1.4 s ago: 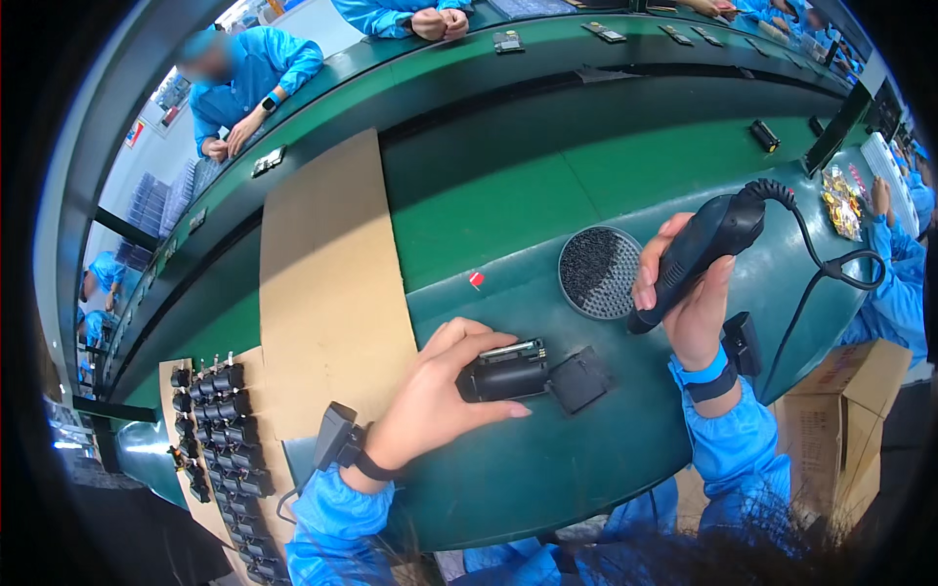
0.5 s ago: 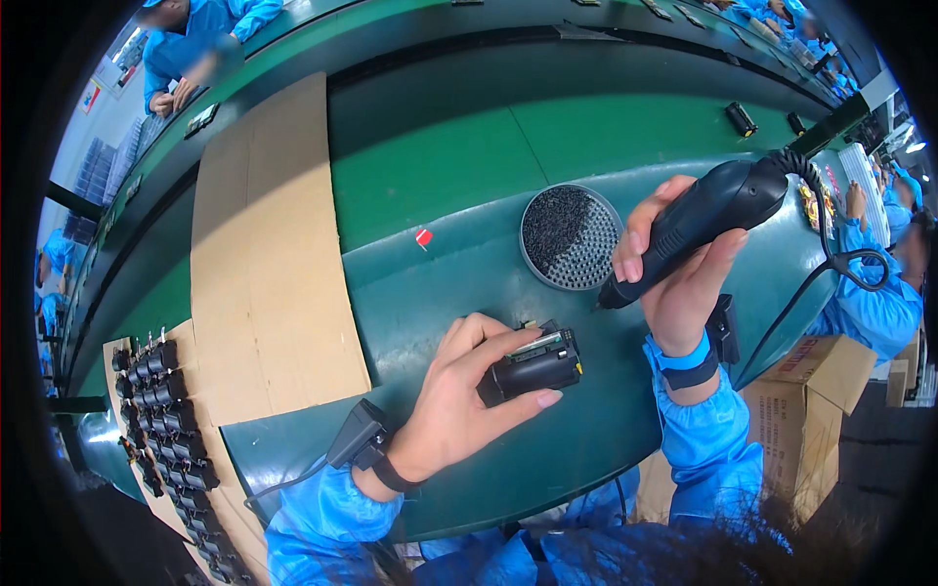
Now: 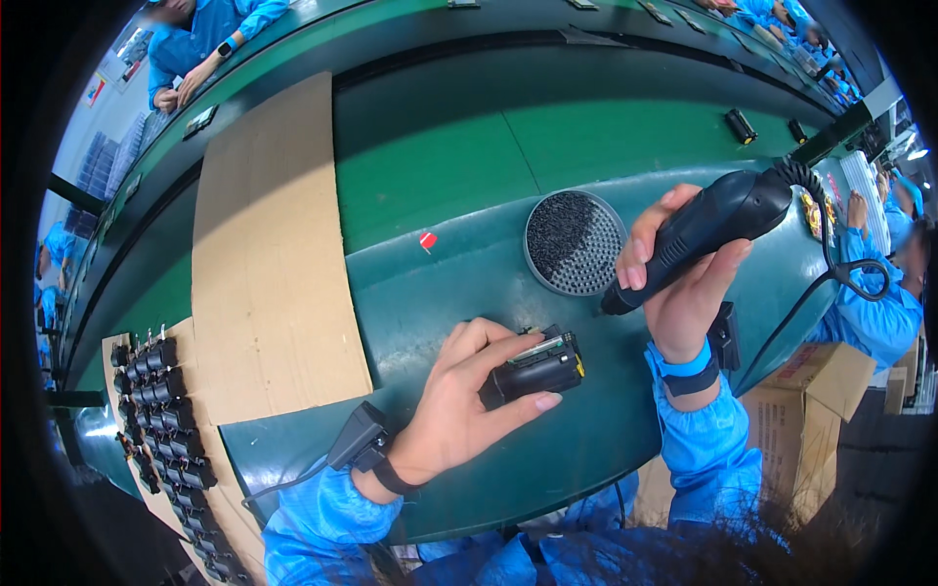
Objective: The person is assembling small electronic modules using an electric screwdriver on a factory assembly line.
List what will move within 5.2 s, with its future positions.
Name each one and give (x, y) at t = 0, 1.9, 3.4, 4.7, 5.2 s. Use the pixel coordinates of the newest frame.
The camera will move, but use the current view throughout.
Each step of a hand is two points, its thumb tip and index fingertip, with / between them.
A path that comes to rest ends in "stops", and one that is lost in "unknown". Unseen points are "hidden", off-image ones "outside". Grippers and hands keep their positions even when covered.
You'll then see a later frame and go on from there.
black electric screwdriver: (702, 231) (737, 324) (694, 312) (681, 319) (683, 316)
right hand: (763, 248)/(667, 197) (828, 358)/(685, 277) (776, 384)/(620, 291) (762, 373)/(601, 328) (764, 364)/(587, 318)

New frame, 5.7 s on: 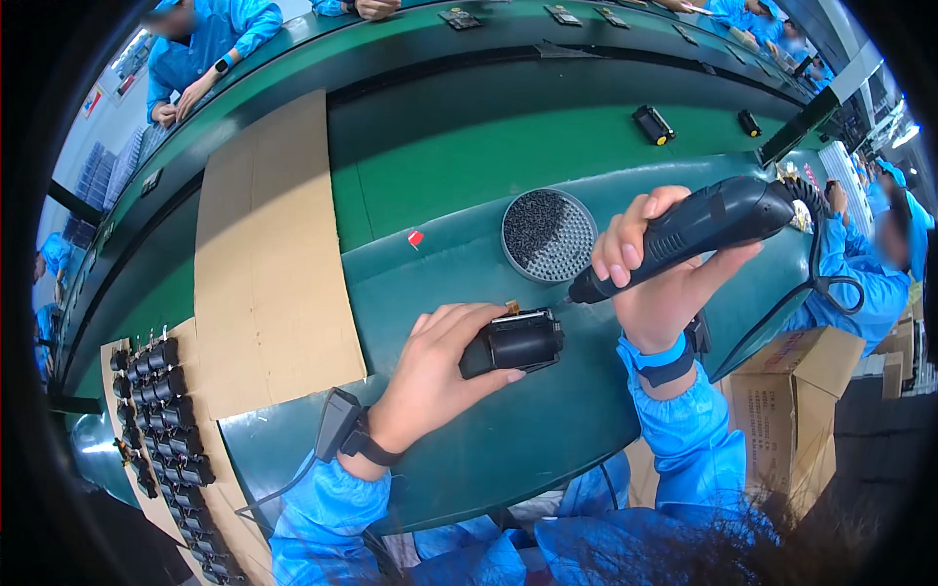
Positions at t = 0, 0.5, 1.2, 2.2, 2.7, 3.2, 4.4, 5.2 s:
black electric screwdriver: (689, 233) (693, 238) (705, 238) (707, 227) (696, 224) (688, 221) (720, 232) (714, 232)
black electronic module: (514, 343) (519, 341) (509, 337) hidden (141, 510) hidden (151, 513) (151, 513)
black electronic module: (125, 450) (125, 450) (125, 450) (125, 450) (125, 450) (119, 454) (329, 324) (391, 303)
left hand: (510, 377)/(506, 311) (515, 378)/(505, 311) (505, 375)/(493, 309) (112, 453)/(79, 434) (154, 504)/(144, 501) (128, 444)/(130, 448) (331, 409)/(338, 343) (403, 342)/(392, 279)
right hand: (769, 254)/(651, 206) (770, 261)/(650, 216) (787, 261)/(687, 207) (752, 221)/(696, 197) unknown

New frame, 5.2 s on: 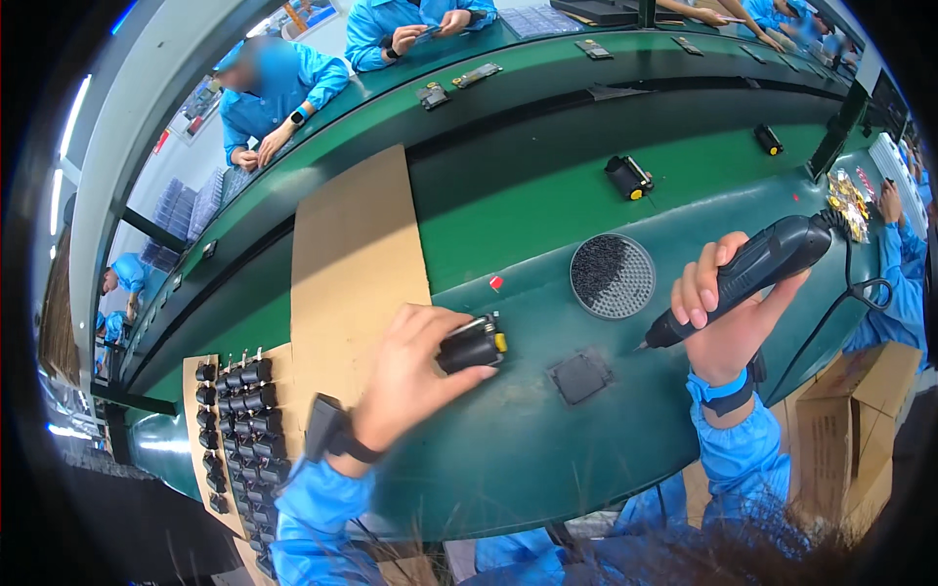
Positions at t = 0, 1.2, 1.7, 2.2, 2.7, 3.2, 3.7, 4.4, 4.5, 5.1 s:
black electric screwdriver: (743, 277) (731, 294) (754, 321) (761, 310) (746, 307) (677, 327) (641, 352) (642, 371) (633, 366) (611, 349)
black electronic module: (471, 344) (518, 367) (596, 385) (592, 373) (575, 369) (575, 394) (569, 403) (569, 407) (569, 407) (577, 400)
left hand: (480, 376)/(471, 324) (535, 397)/(523, 347) (601, 409)/(591, 359) (587, 404)/(581, 344) (570, 403)/(569, 337) (581, 419)/(566, 368) (584, 420)/(567, 377) (588, 421)/(564, 396) (585, 421)/(570, 383) (585, 420)/(571, 371)
right hand: (812, 273)/(725, 256) (810, 278)/(719, 267) (834, 348)/(729, 284) (836, 328)/(725, 283) (833, 318)/(711, 279) (777, 318)/(607, 325) (722, 370)/(566, 344) (611, 364)/(569, 366) (647, 374)/(572, 370) (706, 345)/(558, 349)

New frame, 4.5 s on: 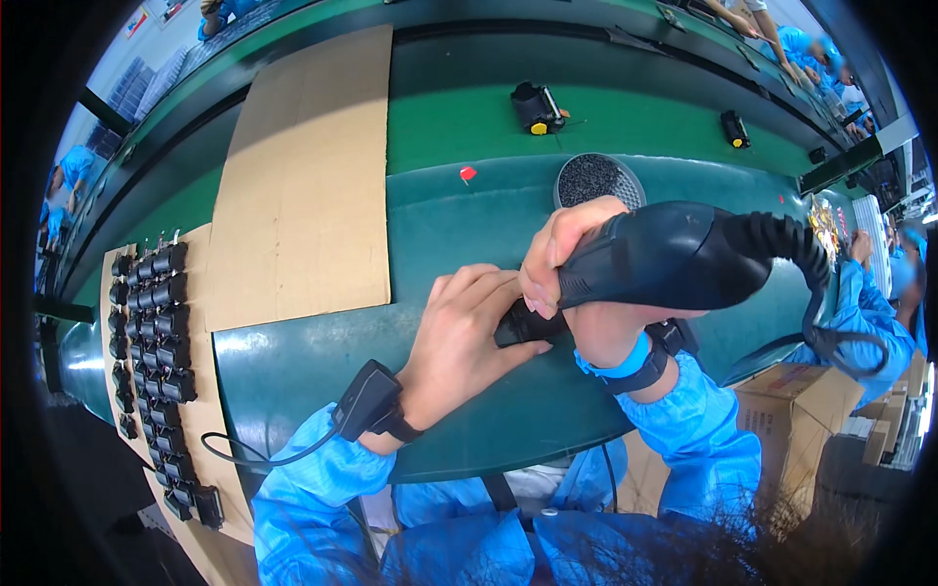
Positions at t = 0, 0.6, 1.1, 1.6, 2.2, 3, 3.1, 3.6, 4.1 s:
black electric screwdriver: (645, 264) (621, 237) (629, 290) (778, 256) (774, 263) (759, 254) (768, 265) (759, 250) (769, 259)
black electronic module: (528, 322) (543, 313) (534, 325) (549, 311) (358, 265) (160, 326) (143, 333) (103, 351) (103, 351)
black electronic module with yellow gear: (535, 108) (535, 108) (535, 108) (535, 108) (535, 108) (535, 108) (535, 108) (535, 108) (448, 95)
left hand: (532, 349)/(524, 301) (532, 348)/(527, 287) (535, 352)/(528, 297) (538, 351)/(536, 285) (362, 317)/(370, 269) (116, 345)/(115, 350) (120, 327)/(117, 332) (283, 156)/(308, 90) (401, 159)/(436, 112)
right hand: (664, 274)/(563, 259) (742, 247)/(544, 236) (537, 285)/(526, 288) (854, 297)/(776, 224) (826, 269)/(773, 235) (794, 250)/(760, 235) (806, 266)/(770, 247) (826, 267)/(755, 225) (826, 283)/(747, 239)

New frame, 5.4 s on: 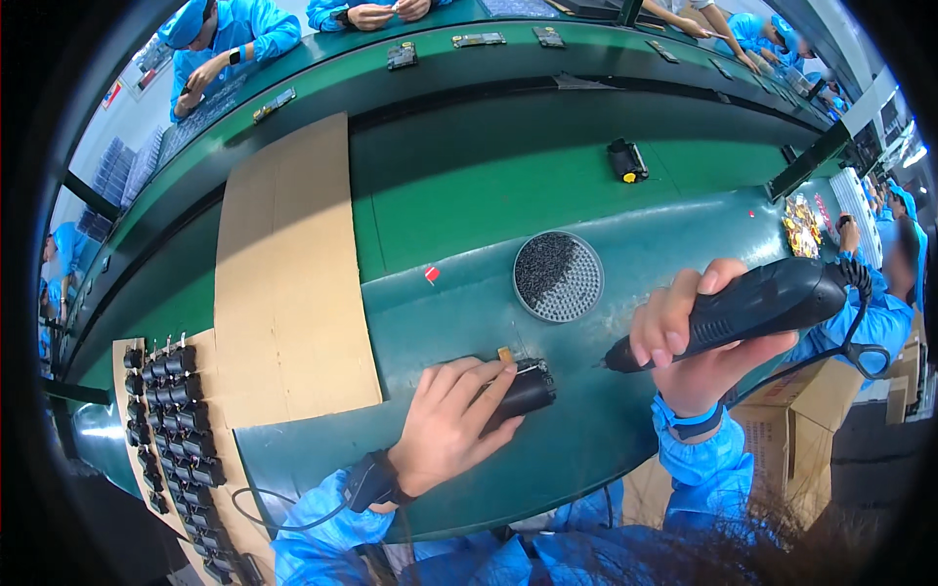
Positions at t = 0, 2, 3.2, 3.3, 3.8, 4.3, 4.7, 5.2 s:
black electric screwdriver: (730, 312) (680, 304) (646, 250) (641, 251) (636, 254) (654, 321) (641, 327) (631, 324)
black electronic module with yellow gear: (517, 391) (542, 376) (530, 376) (528, 377) (526, 378) (524, 377) (528, 376) (545, 369)
left hand: (509, 420)/(510, 370) (528, 415)/(522, 370) (516, 409)/(520, 356) (516, 410)/(519, 357) (514, 412)/(516, 356) (513, 412)/(511, 354) (515, 409)/(515, 352) (527, 404)/(518, 345)
right hand: (803, 343)/(704, 280) (746, 289)/(680, 254) (709, 279)/(603, 244) (705, 281)/(597, 240) (689, 290)/(586, 254) (748, 357)/(613, 315) (730, 367)/(596, 317) (698, 350)/(615, 302)

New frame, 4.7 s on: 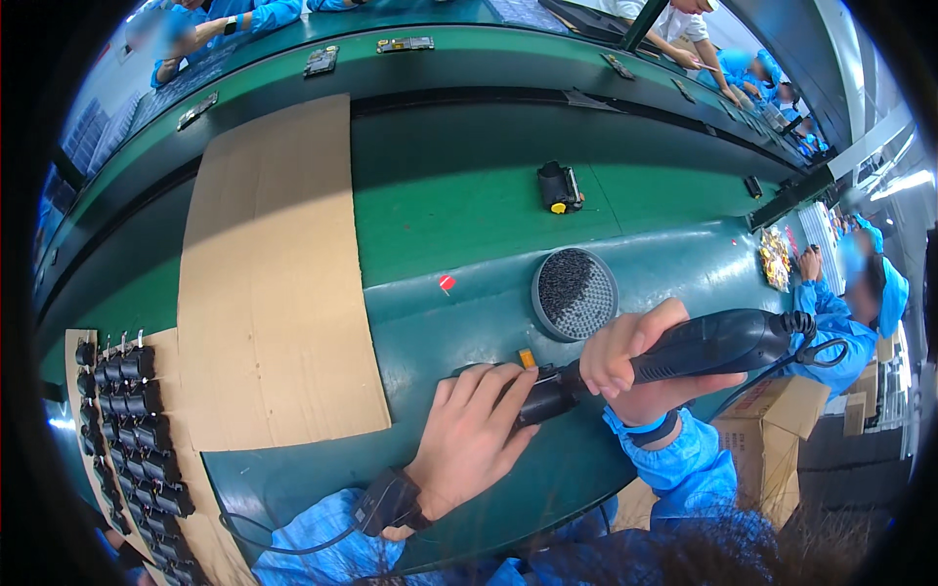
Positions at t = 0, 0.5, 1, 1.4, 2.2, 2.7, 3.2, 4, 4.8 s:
black electric screwdriver: (683, 352) (666, 348) (659, 347) (700, 300) (665, 276) (677, 354) (649, 365) (640, 354) (716, 314)
black electronic module with yellow gear: (541, 397) (554, 392) (535, 388) (533, 390) (536, 389) (531, 393) (527, 396) (525, 399) (419, 438)
left hand: (528, 432)/(534, 373) (540, 426)/(536, 366) (525, 420)/(530, 362) (522, 425)/(524, 369) (525, 426)/(526, 367) (523, 423)/(513, 365) (523, 426)/(517, 366) (524, 425)/(518, 370) (439, 476)/(435, 435)
right hand: (756, 387)/(643, 342) (730, 372)/(648, 326) (717, 389)/(609, 343) (769, 337)/(687, 280) (715, 312)/(621, 261) (754, 389)/(648, 346) (718, 399)/(601, 360) (700, 402)/(569, 369) (762, 322)/(704, 294)

